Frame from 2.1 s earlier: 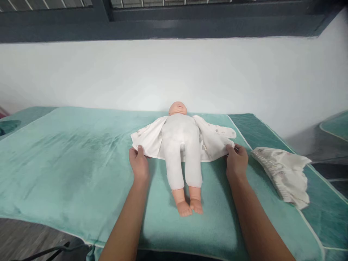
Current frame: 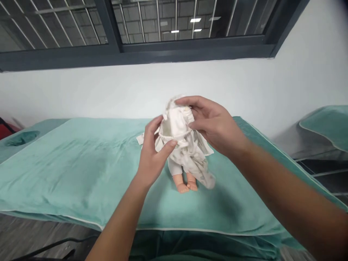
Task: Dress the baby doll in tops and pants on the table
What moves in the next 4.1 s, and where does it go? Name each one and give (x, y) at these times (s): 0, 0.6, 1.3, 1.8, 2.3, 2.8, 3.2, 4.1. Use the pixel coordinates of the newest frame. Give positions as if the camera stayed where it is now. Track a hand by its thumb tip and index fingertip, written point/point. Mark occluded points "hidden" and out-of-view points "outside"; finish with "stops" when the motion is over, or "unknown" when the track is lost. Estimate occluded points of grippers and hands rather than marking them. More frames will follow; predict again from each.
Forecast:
white patterned baby pants: (183, 139) (177, 146) (181, 154) (179, 155) (175, 158) (178, 155) (186, 156) (183, 163)
left hand: (175, 139)/(166, 119) (167, 98)/(163, 108) (183, 116)/(180, 123) (181, 121)/(186, 124) (179, 127)/(183, 125) (170, 125)/(178, 126) (184, 142)/(189, 138) (192, 133)/(190, 135)
right hand: (184, 121)/(177, 105) (195, 100)/(200, 107) (181, 126)/(180, 127) (181, 128)/(182, 132) (177, 145)/(172, 146) (183, 135)/(174, 140) (198, 119)/(183, 124) (188, 150)/(174, 145)

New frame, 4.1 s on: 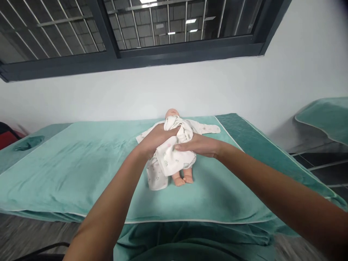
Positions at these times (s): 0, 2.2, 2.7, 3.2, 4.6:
white patterned baby pants: (173, 155) (182, 174) (180, 164) (178, 150) (174, 152)
left hand: (182, 129)/(181, 131) (184, 171)/(190, 158) (185, 151)/(184, 146) (179, 136)/(178, 133) (171, 128)/(173, 131)

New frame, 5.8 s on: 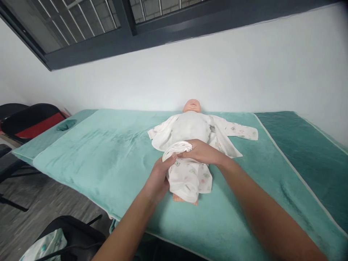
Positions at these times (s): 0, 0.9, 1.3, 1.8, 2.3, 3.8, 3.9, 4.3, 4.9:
white patterned baby pants: (188, 172) (190, 196) (188, 195) (187, 189) (183, 176) (186, 170) (186, 169) (185, 167) (185, 166)
left hand: (178, 154)/(185, 151) (175, 201)/(175, 201) (174, 196)/(172, 190) (170, 182)/(171, 179) (168, 159)/(168, 156) (170, 152)/(168, 154) (170, 151)/(168, 153) (170, 149)/(170, 145) (166, 138)/(167, 137)
right hand: (178, 156)/(173, 152) (187, 171)/(188, 171) (184, 177)/(192, 173) (179, 174)/(184, 173) (183, 169)/(179, 166) (184, 153)/(183, 153) (184, 152)/(186, 153) (186, 153)/(188, 148) (201, 152)/(201, 155)

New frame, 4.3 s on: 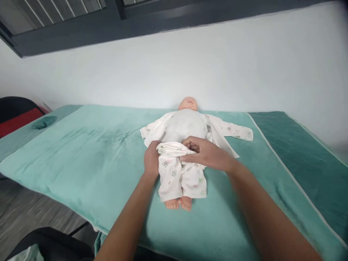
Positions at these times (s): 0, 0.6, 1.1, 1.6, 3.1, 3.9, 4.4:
white patterned baby pants: (181, 173) (181, 171) (183, 174) (183, 168) (181, 157) (185, 160) (183, 160)
left hand: (164, 151)/(164, 147) (160, 139)/(161, 139) (182, 156)/(181, 159) (184, 135)/(176, 138) (165, 114)/(163, 120) (167, 131)/(165, 133) (167, 132)/(161, 134)
right hand: (182, 158)/(184, 152) (198, 156)/(198, 159) (198, 154)/(198, 153) (200, 141)/(202, 140) (200, 124)/(203, 127) (202, 126)/(206, 127) (201, 129)/(203, 130)

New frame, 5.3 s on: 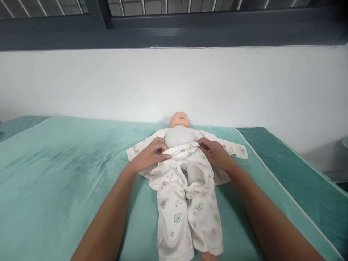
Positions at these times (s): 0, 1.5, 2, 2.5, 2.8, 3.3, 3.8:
left hand: (171, 155)/(165, 156) (169, 145)/(167, 149) (170, 145)/(165, 150) (171, 146)/(169, 149) stops

